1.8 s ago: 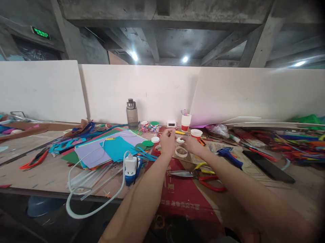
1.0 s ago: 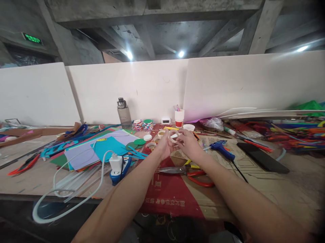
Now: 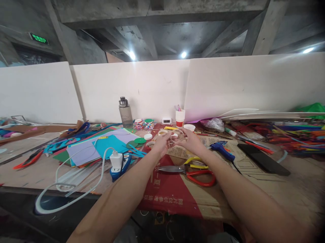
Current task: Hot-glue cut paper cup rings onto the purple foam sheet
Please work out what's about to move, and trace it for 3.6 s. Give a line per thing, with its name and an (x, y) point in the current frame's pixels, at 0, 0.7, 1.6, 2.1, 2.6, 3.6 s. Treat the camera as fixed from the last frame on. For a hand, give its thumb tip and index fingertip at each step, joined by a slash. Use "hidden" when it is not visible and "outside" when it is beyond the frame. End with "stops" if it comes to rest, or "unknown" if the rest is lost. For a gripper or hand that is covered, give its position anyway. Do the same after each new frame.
cut paper cup ring: (174, 138) (179, 146) stops
left hand: (172, 132)/(174, 133) (177, 135)/(175, 138) (179, 140)/(176, 144) (176, 143)/(175, 147) (174, 139)/(173, 143) (177, 142)/(175, 141)
right hand: (176, 141)/(176, 129) (183, 134)/(183, 136) (182, 140)/(183, 142) (183, 143)/(183, 144) (181, 141)/(181, 142) (181, 143)/(181, 137)

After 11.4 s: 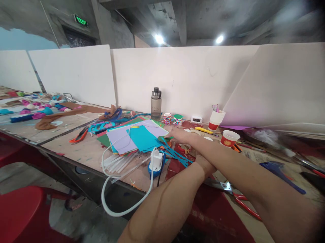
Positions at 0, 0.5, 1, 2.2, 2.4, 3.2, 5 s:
stack of green and purple foam circles: hidden (166, 131) (169, 129) (217, 129) (218, 132) (213, 135) (204, 128)
right hand: (171, 142)/(166, 140) (168, 134)/(168, 130) (169, 130)/(169, 128) (232, 128)/(228, 131) (225, 132)/(223, 134) (219, 143)/(216, 140) (192, 130)/(180, 118)

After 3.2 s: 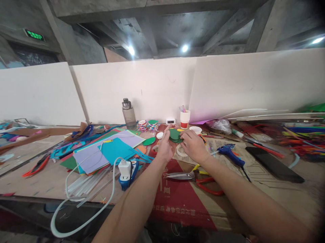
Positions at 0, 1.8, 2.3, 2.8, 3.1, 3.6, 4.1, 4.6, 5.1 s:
stack of green and purple foam circles: (175, 136) (159, 133) (164, 134) (162, 133) (170, 138) (169, 137) (166, 135) (166, 137) (169, 137)
orange foam circles: (141, 150) (139, 151) (142, 146) (166, 124) (184, 128) (187, 128) (188, 125) (190, 125) (178, 130)
left hand: (171, 129)/(172, 123) (161, 125)/(163, 125) (168, 127)/(168, 127) (165, 126)/(164, 127) (172, 128)/(173, 131) (179, 133)/(174, 132) (175, 131)/(167, 129) (170, 128)/(166, 128) (175, 130)/(170, 130)
right hand: (182, 142)/(179, 140) (154, 136)/(143, 127) (160, 133)/(152, 130) (162, 125)/(162, 121) (181, 127)/(184, 125) (191, 128)/(192, 129) (192, 128)/(194, 127) (193, 126)/(193, 125) (184, 136)/(188, 136)

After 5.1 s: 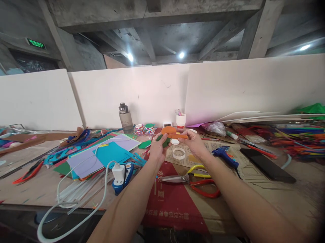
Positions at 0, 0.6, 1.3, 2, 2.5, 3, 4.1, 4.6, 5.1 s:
stack of green and purple foam circles: (163, 140) (165, 141) (160, 139) (161, 137) (161, 138) (161, 140) (170, 141) (166, 141) (166, 140)
orange foam circles: (174, 133) (173, 138) (185, 129) (186, 130) (190, 128) (190, 128) (187, 131) (180, 136) (180, 137)
left hand: (169, 134)/(165, 133) (167, 134)/(171, 131) (164, 130)/(161, 131) (169, 133)/(165, 133) (169, 134)/(168, 132) (167, 133)/(163, 132) (174, 137)/(173, 134) (171, 133)/(168, 134) (173, 137)/(169, 134)
right hand: (177, 139)/(182, 139) (184, 139)/(179, 144) (188, 131)/(189, 130) (186, 130)/(188, 127) (190, 128)/(190, 125) (190, 128)/(191, 126) (187, 132)/(188, 129) (181, 137)/(181, 134) (181, 137)/(181, 135)

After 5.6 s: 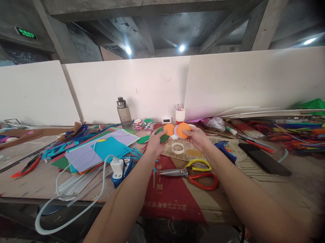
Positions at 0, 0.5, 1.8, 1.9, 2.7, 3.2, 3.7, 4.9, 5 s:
cut paper cup ring: (177, 148) (177, 148) (177, 148) (177, 148) (177, 148) (177, 148) (178, 148) (179, 143) (180, 141)
stack of green and purple foam circles: (161, 135) (168, 138) (159, 141) (158, 142) (135, 149) stops
orange foam circles: (182, 131) (182, 132) (162, 134) (160, 134) (135, 147) stops
left hand: (168, 131)/(164, 129) (175, 135)/(172, 131) (179, 141)/(176, 130) (182, 146)/(185, 136) (173, 139)/(172, 129) (162, 130)/(161, 125) (180, 149)/(177, 139) (183, 147)/(182, 146) (184, 145)/(182, 139)

